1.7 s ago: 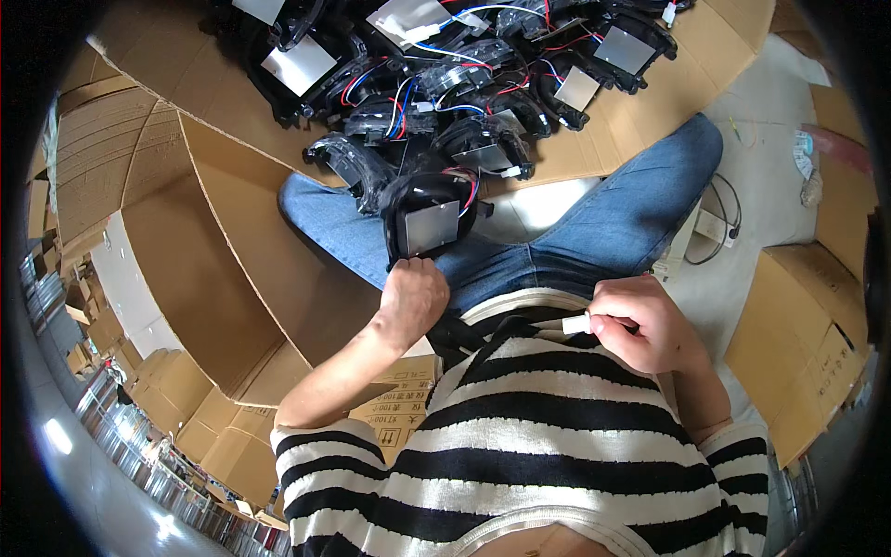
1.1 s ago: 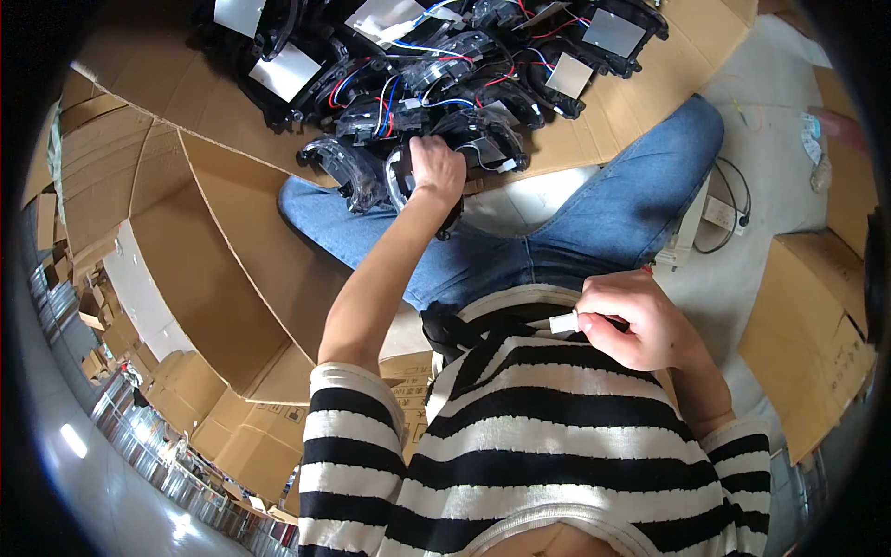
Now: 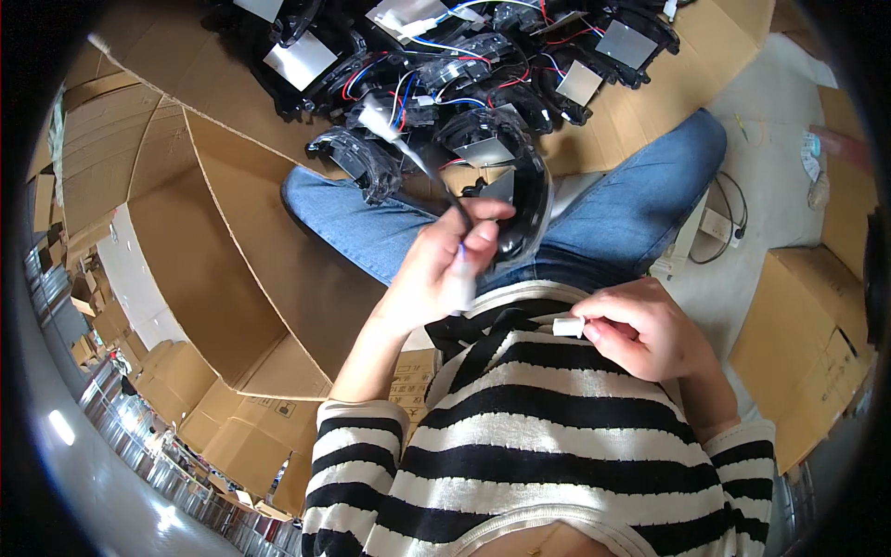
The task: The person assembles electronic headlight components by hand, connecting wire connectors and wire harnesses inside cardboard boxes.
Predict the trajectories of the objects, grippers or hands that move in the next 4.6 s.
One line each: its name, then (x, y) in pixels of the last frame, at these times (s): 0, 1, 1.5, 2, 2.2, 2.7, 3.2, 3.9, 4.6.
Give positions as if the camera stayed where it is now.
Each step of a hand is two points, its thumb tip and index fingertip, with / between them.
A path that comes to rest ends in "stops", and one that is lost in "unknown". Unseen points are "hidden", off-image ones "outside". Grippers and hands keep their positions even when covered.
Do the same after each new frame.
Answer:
small white test plug: (568, 327) (539, 269) (631, 299) (610, 293) (612, 284) (624, 295) (583, 286) (575, 276) (534, 263)
black headlight with wires: (501, 195) (447, 190) (482, 188) (493, 198) (510, 203) (220, 299) hidden hidden hidden
black headlight with wires: (355, 163) (355, 163) (355, 163) (355, 163) (355, 163) (355, 163) (355, 163) (376, 160) (395, 163)
left hand: (493, 235)/(503, 215) (509, 229)/(508, 179) (485, 274)/(497, 262) (465, 278)/(473, 295) (490, 293)/(493, 308) (128, 407)/(132, 390) (215, 238)/(204, 238) (418, 188)/(412, 174) (448, 204)/(449, 195)
right hand: (589, 330)/(582, 322) (561, 277)/(571, 275) (654, 294)/(653, 290) (645, 288)/(640, 280) (642, 281)/(641, 276) (641, 292)/(644, 288) (606, 283)/(602, 280) (592, 272)/(592, 272) (553, 255)/(553, 259)

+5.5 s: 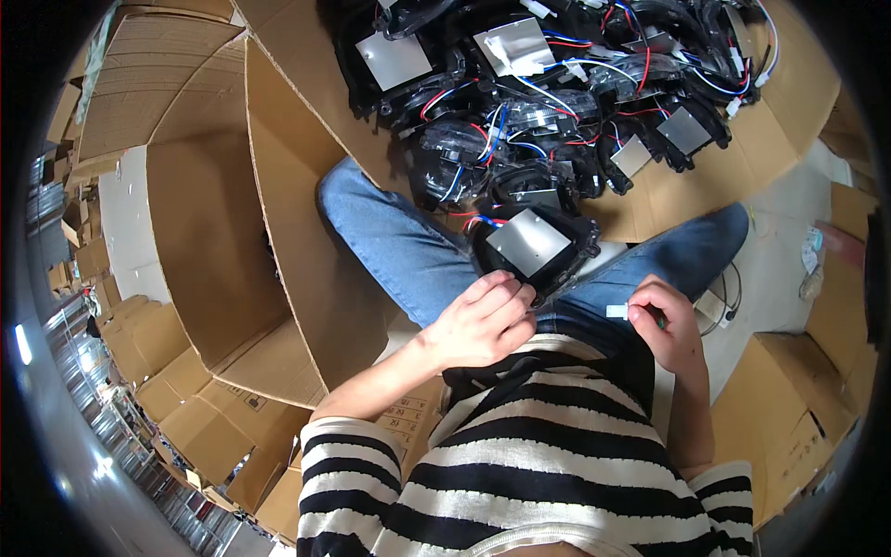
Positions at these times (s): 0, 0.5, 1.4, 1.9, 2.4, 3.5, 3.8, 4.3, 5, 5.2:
small white test plug: (617, 312) (601, 327) (604, 383) (610, 370) (592, 359) (613, 345) (620, 379) (613, 349) (631, 352) (623, 352)
black headlight with wires: (533, 246) (540, 239) (550, 254) (526, 246) (527, 272) (529, 269) (535, 264) (538, 261) (266, 305) (222, 269)
left hand: (517, 329)/(524, 317) (529, 231)/(513, 239) (545, 273)/(560, 261) (587, 324)/(580, 288) (564, 366)/(560, 356) (558, 361)/(559, 358) (546, 347)/(564, 337) (544, 352)/(558, 338) (108, 386)/(117, 360) (152, 303)/(153, 296)
right hand: (632, 310)/(633, 311) (617, 324)/(617, 327) (623, 382)/(622, 381) (632, 371)/(633, 369) (613, 356)/(617, 354) (625, 350)/(628, 350) (645, 373)/(641, 371) (633, 353)/(631, 355) (646, 353)/(646, 353) (645, 350)/(641, 353)

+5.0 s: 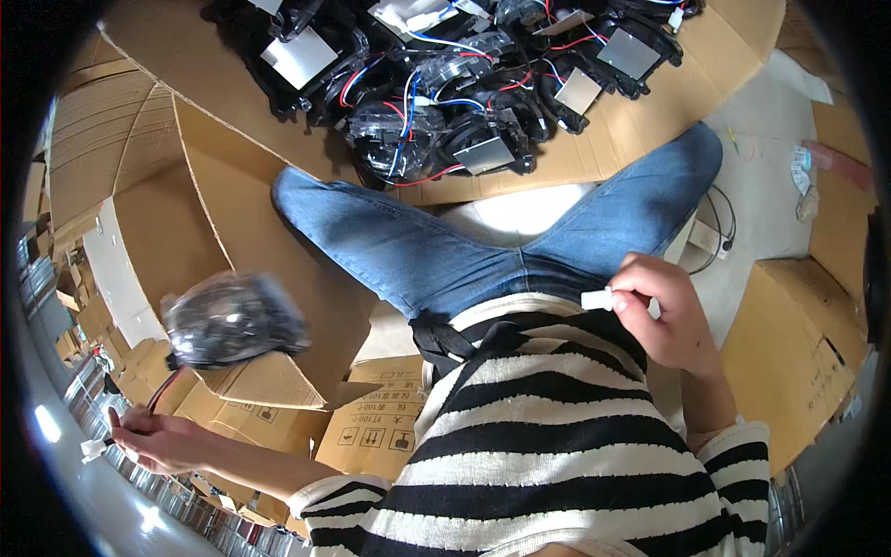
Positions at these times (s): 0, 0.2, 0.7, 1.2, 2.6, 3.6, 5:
small white test plug: (597, 299) (587, 301) (569, 296) (549, 311) (561, 275) (607, 302) (557, 309)
black headlight with wires: (234, 320) (199, 296) hidden hidden hidden hidden hidden
black headlight with wires: (486, 145) (486, 145) (486, 145) (480, 143) (474, 212) (492, 221) (219, 320)
left hand: (113, 428)/(116, 403) (142, 345)/(143, 338) (434, 203)/(456, 201) (450, 147)/(456, 150) (519, 307)/(529, 245) (508, 317)/(518, 322) (120, 330)/(126, 321)
right hand: (615, 299)/(615, 299) (613, 296)/(609, 300) (592, 292)/(593, 296) (571, 306)/(571, 311) (586, 273)/(593, 270) (634, 303)/(633, 297) (580, 307)/(578, 304)

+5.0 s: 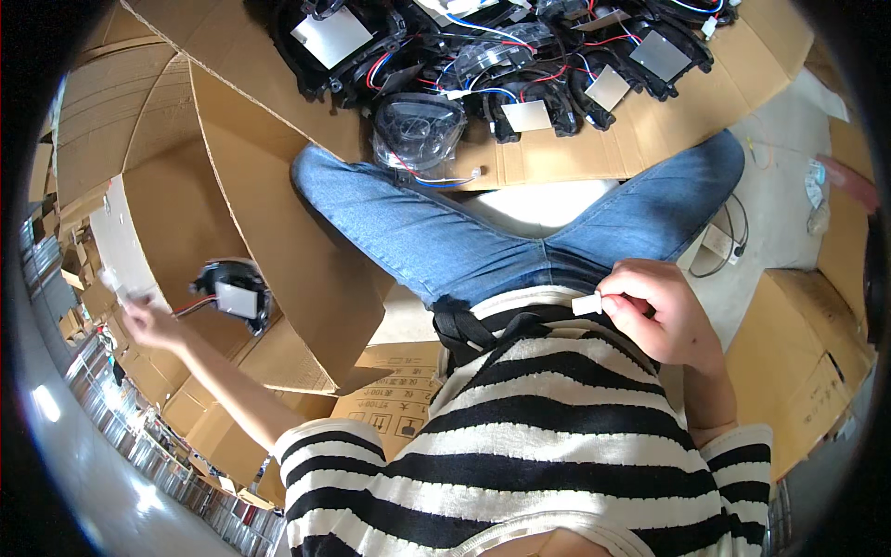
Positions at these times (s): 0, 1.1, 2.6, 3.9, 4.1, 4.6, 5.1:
small white test plug: (588, 304) (579, 303) (609, 252) (640, 288) (630, 294) (625, 279) (655, 279)
black headlight with wires: (418, 132) (424, 134) (570, 203) (553, 190) (565, 195) (553, 182) (377, 263)
left hand: (130, 303)/(136, 293) (486, 180)/(486, 164) (526, 246)/(537, 249) (530, 257)/(551, 243) (533, 266)/(553, 255) (534, 268)/(552, 255) (168, 385)/(167, 358)
right hand: (610, 303)/(608, 300) (604, 298)/(599, 300) (630, 260)/(633, 255) (660, 287)/(663, 284) (655, 297)/(657, 294) (639, 286)/(646, 289) (672, 282)/(677, 284)

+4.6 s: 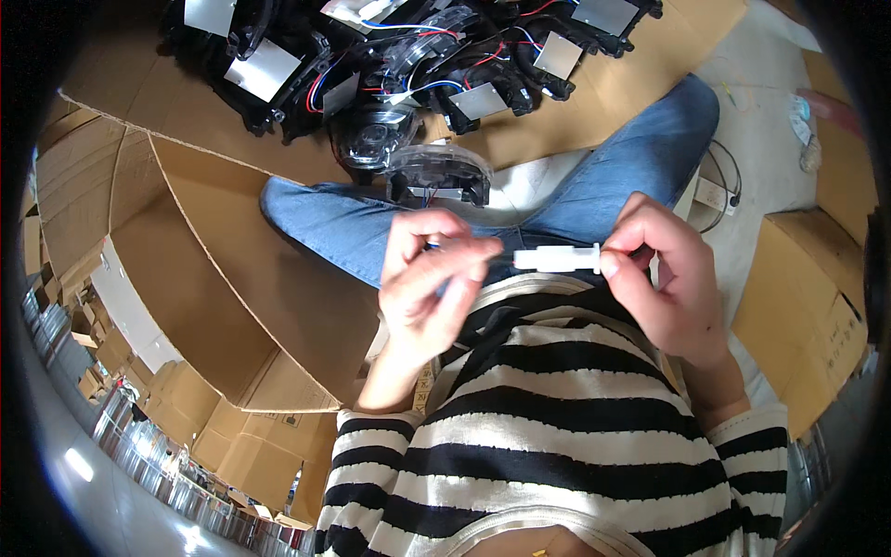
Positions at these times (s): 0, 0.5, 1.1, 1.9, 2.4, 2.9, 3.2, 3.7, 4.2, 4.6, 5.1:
small white test plug: (585, 259) (622, 252) (580, 268) (581, 259) (582, 263) (609, 278) (588, 274) (573, 273) (653, 264) (637, 257) (621, 239)
black headlight with wires: (439, 177) (339, 283) (245, 318) hidden hidden hidden hidden hidden hidden hidden hidden
black headlight with wires: (482, 97) (482, 97) (482, 97) (485, 82) (479, 144) (489, 162) (483, 197) (467, 197) (471, 185) (453, 174) (426, 172)
left hand: (485, 263)/(498, 247) (169, 428)/(164, 404) (208, 300)/(208, 293) (515, 102)/(503, 96) (512, 133)/(512, 115) (520, 258)/(541, 244) (514, 287)/(524, 294) (513, 288)/(520, 288) (487, 263)/(502, 241) (482, 247)/(493, 227) (463, 253)/(473, 220)
right hand: (603, 264)/(611, 266) (643, 252)/(648, 253) (600, 262)/(605, 263) (600, 255)/(604, 257) (601, 257)/(605, 257) (632, 265)/(632, 259) (610, 267)/(616, 264) (600, 273)/(609, 273) (670, 257)/(678, 260) (659, 252)/(665, 258) (641, 241)/(650, 243)

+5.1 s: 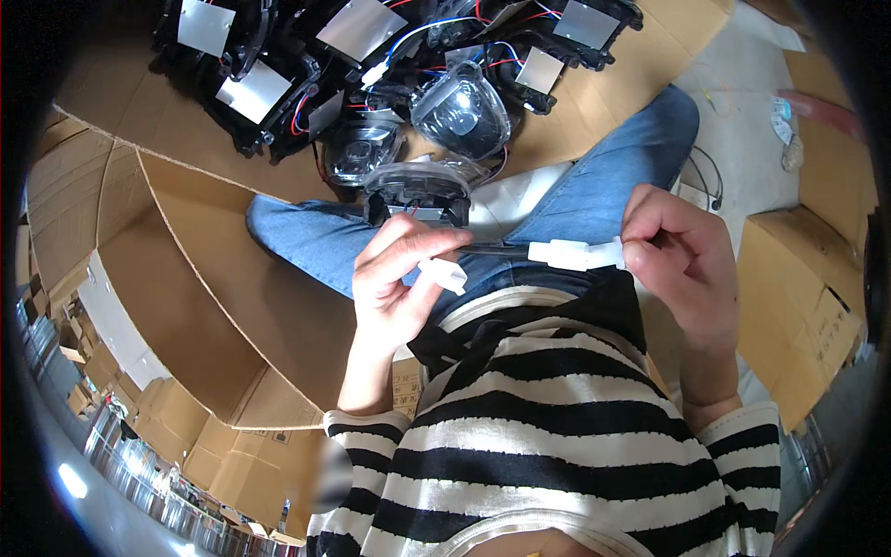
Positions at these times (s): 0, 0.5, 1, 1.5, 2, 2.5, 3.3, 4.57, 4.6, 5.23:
small white test plug: (606, 255) (612, 255) (614, 250) (595, 262) (592, 268) (611, 303) (585, 294) (584, 298) (585, 295) (629, 253)
black headlight with wires: (418, 195) (362, 232) (197, 310) hidden hidden hidden hidden hidden hidden hidden
black headlight with wires: (461, 111) (461, 111) (461, 111) (461, 111) (450, 121) (541, 175) (536, 196) (458, 192) (456, 192) (398, 228)
left hand: (452, 271)/(461, 239) (319, 322)/(320, 295) (186, 330)/(180, 321) (484, 200)/(470, 176) (488, 196)/(499, 186) (524, 274)/(548, 250) (512, 314)/(521, 310) (484, 257)/(504, 222) (484, 257)/(503, 222) (520, 277)/(545, 246)
right hand: (625, 255)/(634, 257) (633, 252)/(643, 256) (633, 248)/(640, 254) (620, 264)/(626, 266) (618, 267)/(623, 269) (629, 300)/(637, 294) (614, 292)/(620, 289) (608, 297)/(614, 293) (606, 297)/(613, 293) (643, 250)/(649, 255)

